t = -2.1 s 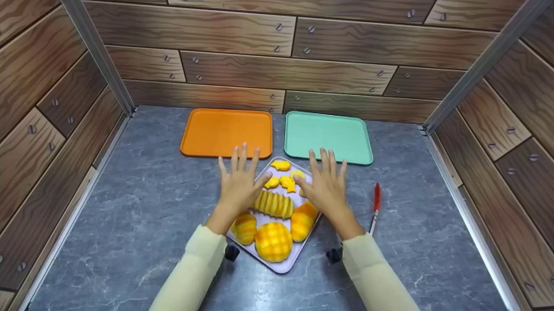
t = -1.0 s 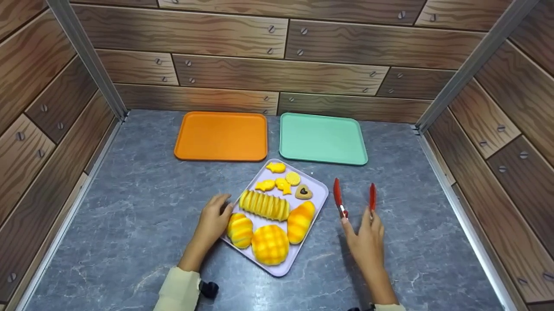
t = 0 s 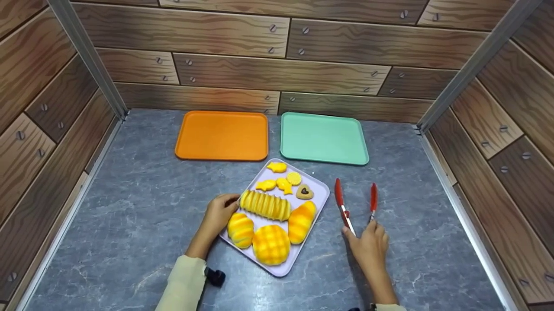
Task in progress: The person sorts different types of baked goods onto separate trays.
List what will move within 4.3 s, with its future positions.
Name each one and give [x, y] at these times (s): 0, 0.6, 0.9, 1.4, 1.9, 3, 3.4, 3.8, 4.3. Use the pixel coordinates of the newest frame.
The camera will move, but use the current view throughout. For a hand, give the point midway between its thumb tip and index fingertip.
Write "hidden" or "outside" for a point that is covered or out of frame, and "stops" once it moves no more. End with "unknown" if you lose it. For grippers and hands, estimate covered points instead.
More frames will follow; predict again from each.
red-tipped metal tongs: [359, 215] [360, 215] [362, 214] [362, 213] [361, 208] [346, 199] [342, 197] stops
right hand: [363, 228] [366, 227] [371, 226] [369, 222] [370, 215] [356, 205] [352, 201] stops

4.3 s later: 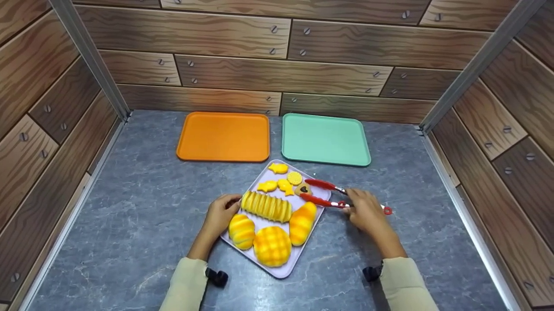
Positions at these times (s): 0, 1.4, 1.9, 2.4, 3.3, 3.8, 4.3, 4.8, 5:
red-tipped metal tongs: [342, 198] [351, 194] [365, 185] [377, 178] [376, 181] [360, 189] [345, 197] [336, 197] [334, 196]
brown heart-shaped cookie: [303, 189] [315, 172] [336, 159] [356, 153] [357, 157] stops
right hand: [351, 201] [359, 199] [372, 192] [383, 189] [382, 190] [368, 197] [355, 203] [344, 203] [344, 202]

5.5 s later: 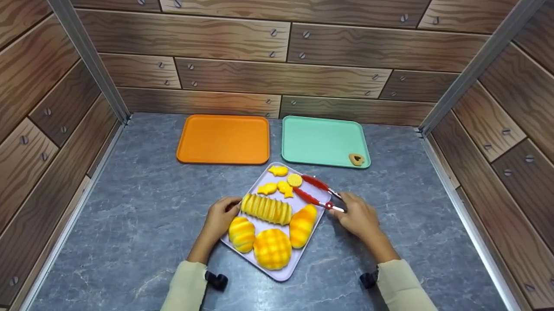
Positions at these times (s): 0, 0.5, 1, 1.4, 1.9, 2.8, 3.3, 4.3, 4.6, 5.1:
red-tipped metal tongs: [331, 199] [328, 198] [324, 196] [325, 196] [328, 197] [352, 186] [366, 180] [364, 181] [360, 186] [337, 194]
round yellow cookie: [294, 181] [293, 180] [292, 180] [292, 179] [296, 178] [325, 164] [344, 157] stops
right hand: [341, 204] [337, 203] [333, 201] [333, 201] [336, 202] [361, 194] [373, 187] [371, 189] [366, 194] [347, 200]

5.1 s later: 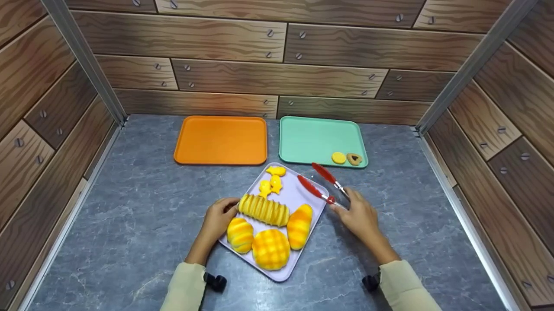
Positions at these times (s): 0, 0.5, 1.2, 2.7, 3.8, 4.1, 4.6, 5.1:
red-tipped metal tongs: [335, 194] [321, 196] [310, 197] [322, 195] [360, 170] [366, 165] stops
yellow fish-shaped cracker: [276, 183] [276, 183] [276, 183] [287, 177] [339, 145] [348, 143] stops
right hand: [344, 199] [332, 202] [320, 201] [331, 199] [367, 177] [372, 175] stops

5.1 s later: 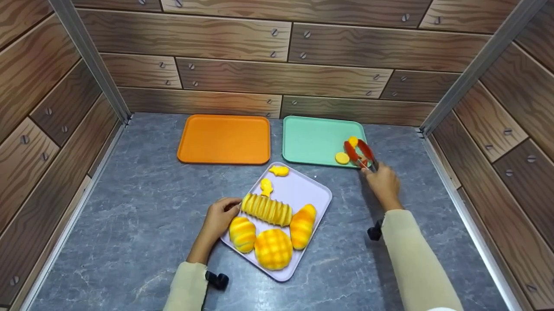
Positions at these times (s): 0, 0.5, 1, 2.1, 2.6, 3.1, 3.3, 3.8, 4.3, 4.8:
red-tipped metal tongs: [369, 162] [370, 166] [350, 177] [318, 192] [315, 191] [308, 188] [307, 187] [309, 187] [317, 187] [325, 183]
yellow fish-shaped cracker: [280, 171] [280, 171] [280, 171] [280, 171] [280, 171] [278, 172] [277, 172] [278, 172] [285, 170] [296, 162]
right hand: [375, 171] [376, 175] [359, 184] [327, 198] [323, 196] [318, 193] [316, 192] [318, 193] [324, 194] [334, 189]

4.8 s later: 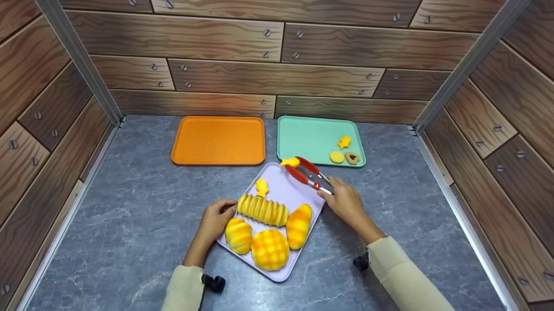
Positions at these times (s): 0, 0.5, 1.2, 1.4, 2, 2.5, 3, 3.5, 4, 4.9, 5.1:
red-tipped metal tongs: [320, 182] [341, 170] [346, 163] [346, 163] [345, 170] [332, 181] [321, 183] [308, 191] [298, 192] [295, 193] [301, 190]
yellow fish-shaped cracker: [291, 162] [317, 149] [326, 143] stops
right hand: [329, 188] [348, 178] [354, 169] [354, 169] [351, 176] [339, 187] [330, 189] [318, 196] [308, 197] [305, 199] [309, 197]

